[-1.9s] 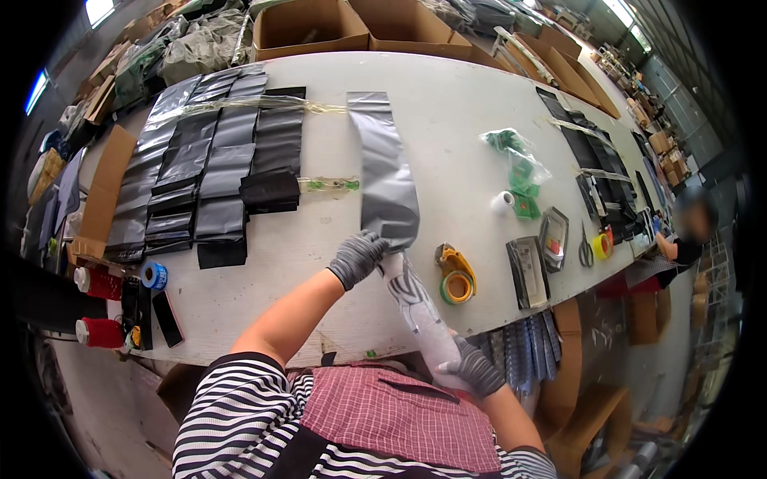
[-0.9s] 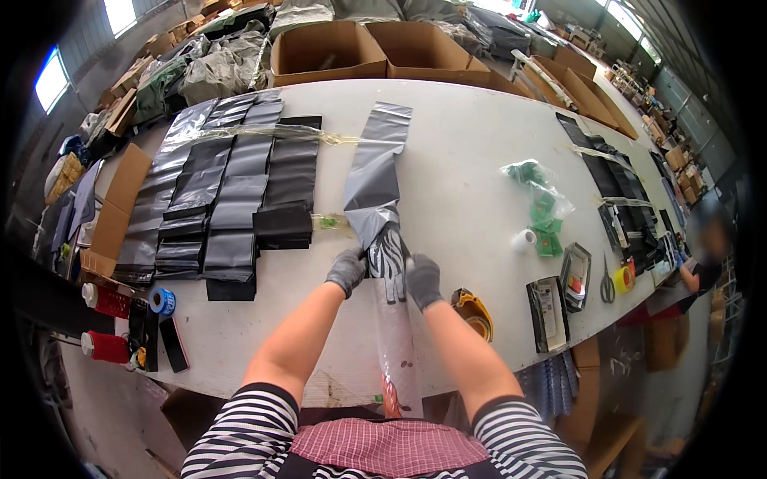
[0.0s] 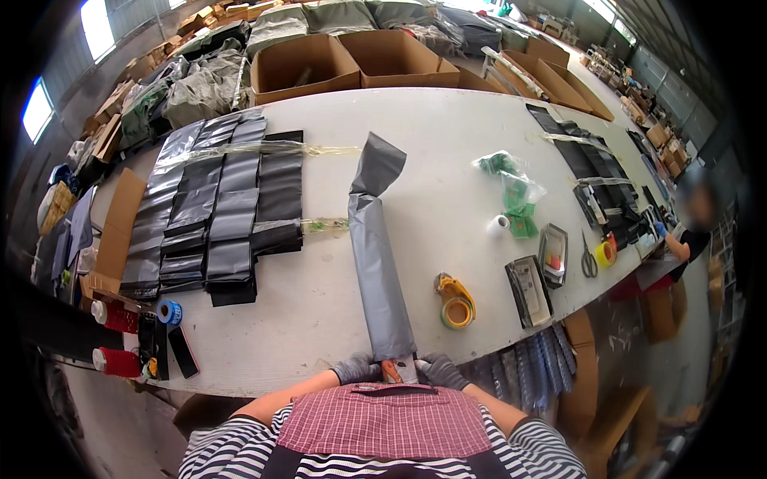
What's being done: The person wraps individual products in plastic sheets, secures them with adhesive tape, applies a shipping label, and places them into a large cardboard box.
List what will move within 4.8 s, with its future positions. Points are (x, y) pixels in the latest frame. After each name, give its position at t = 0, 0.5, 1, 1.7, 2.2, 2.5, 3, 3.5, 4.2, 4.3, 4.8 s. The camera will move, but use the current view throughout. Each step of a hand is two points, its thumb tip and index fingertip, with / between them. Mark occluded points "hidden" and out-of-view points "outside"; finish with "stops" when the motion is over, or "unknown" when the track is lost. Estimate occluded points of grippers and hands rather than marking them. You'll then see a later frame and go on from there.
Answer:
gray plastic mailer bag: (375, 249) (377, 235) (357, 243) (381, 230) stops
small green packet: hidden hidden hidden hidden (492, 267) (473, 275) (474, 277) (473, 279) (491, 276) (502, 277) (476, 310)
small whitish clear packet: hidden hidden hidden hidden hidden hidden hidden hidden (544, 239) (538, 257) hidden
left hand: (382, 365)/(384, 362) (392, 329)/(400, 322) (354, 347)/(355, 345) (436, 258)/(436, 239) (496, 271)/(492, 269) (479, 281)/(476, 276) (480, 283)/(477, 278) (479, 286)/(476, 282) (494, 281)/(490, 277) (504, 279)/(498, 271) (459, 308)/(457, 305)
right hand: (416, 362)/(418, 365) (401, 325)/(395, 320) (503, 253)/(506, 251) (521, 234)/(523, 233) (558, 247)/(561, 240) (544, 250)/(542, 249) (545, 249)/(546, 248) (541, 250)/(543, 246) (550, 240)/(549, 238) (538, 256)/(533, 254) (480, 314)/(476, 311)

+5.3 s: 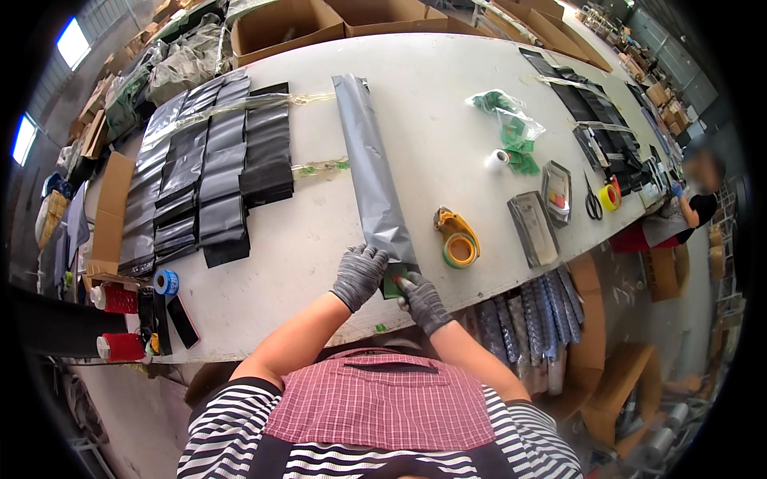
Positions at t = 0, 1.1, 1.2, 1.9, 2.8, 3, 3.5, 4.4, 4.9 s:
gray plastic mailer bag: (373, 180) (372, 166) (361, 167) (379, 195) (380, 199) (380, 200) (380, 198) (374, 188) (384, 189)
left hand: (384, 265)/(383, 260) (384, 263)/(385, 259) (382, 264)/(382, 259) (372, 286)/(369, 283) (387, 294)/(388, 298) (385, 294)/(387, 298) (380, 292)/(381, 297) (374, 279)/(382, 270) (393, 281)/(396, 271)
right hand: (400, 279)/(396, 282) (379, 222)/(379, 216) (378, 223)/(378, 217) (398, 272)/(400, 262) (396, 322)/(396, 317) (405, 322)/(406, 316) (462, 356)/(461, 349) (428, 273)/(425, 269) (409, 247)/(413, 256)

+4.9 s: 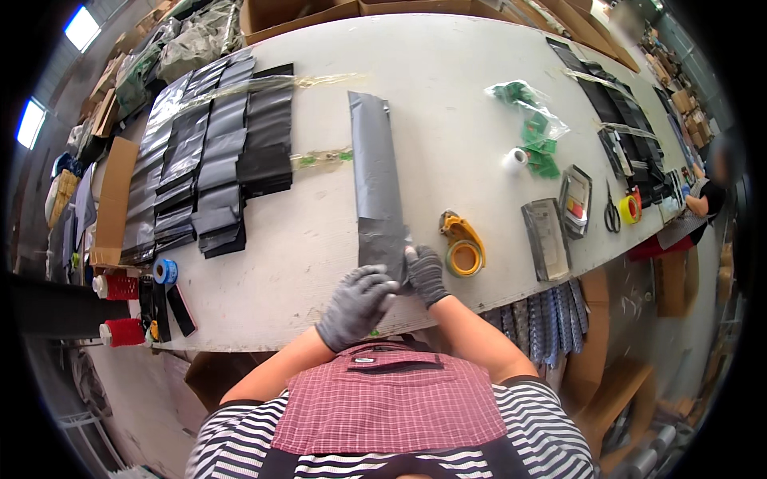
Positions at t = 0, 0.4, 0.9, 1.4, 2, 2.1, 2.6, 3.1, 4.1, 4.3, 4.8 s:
white shipping label: hidden (545, 235) (532, 229) (520, 229) (459, 252) (448, 248) (428, 254) (431, 312) (368, 170) (369, 173) (375, 177)
left hand: (380, 291)/(384, 280) (395, 243)/(360, 203) (365, 257)/(338, 207) (451, 270)/(446, 244) (455, 274)/(446, 264) (449, 271)/(440, 259) (428, 277)/(423, 268) (437, 307)/(435, 293) (338, 196)/(351, 186) (366, 193)/(374, 174) (387, 198)/(354, 155)
right hand: (404, 248)/(408, 256) (408, 267)/(408, 263) (529, 249)/(537, 244) (517, 259)/(514, 258) (479, 280)/(466, 279) (476, 287)/(461, 286) (451, 305)/(444, 302) (445, 297)/(440, 297) (535, 348)/(538, 352) (528, 348)/(531, 351) (528, 338)/(531, 341)

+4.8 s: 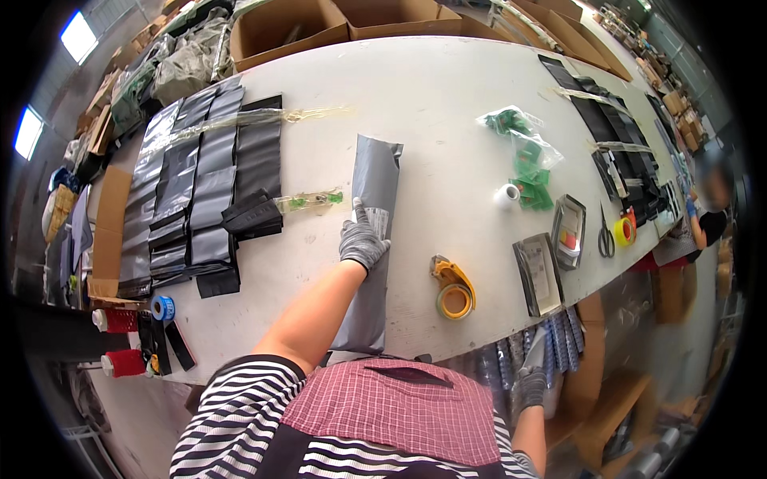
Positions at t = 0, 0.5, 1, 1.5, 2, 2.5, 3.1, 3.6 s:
gray plastic mailer bag: (370, 239) (375, 250) (357, 268) (357, 268) (372, 257) (343, 244) (329, 230) (316, 218)
white shipping label: (373, 222) (376, 238) (368, 238) (368, 238) (377, 240) (365, 235) (350, 229) (325, 204)
orange tape dispenser: (453, 289) (453, 289) (434, 313) (427, 328) (429, 333) (369, 309) (387, 313) (358, 299)
left hand: (385, 241)/(352, 196) (382, 273)/(362, 228) (383, 315)/(399, 327) (328, 293)/(333, 300) (364, 325)/(350, 282) (341, 318)/(313, 285) (313, 295)/(295, 263) (285, 271)/(282, 246)
right hand: (523, 369)/(526, 372) (500, 318)/(509, 307) (441, 319)/(445, 302) (432, 351)/(443, 326) (428, 345)/(440, 323) (388, 329)/(382, 292) (401, 326)/(395, 294) (341, 294)/(352, 287)

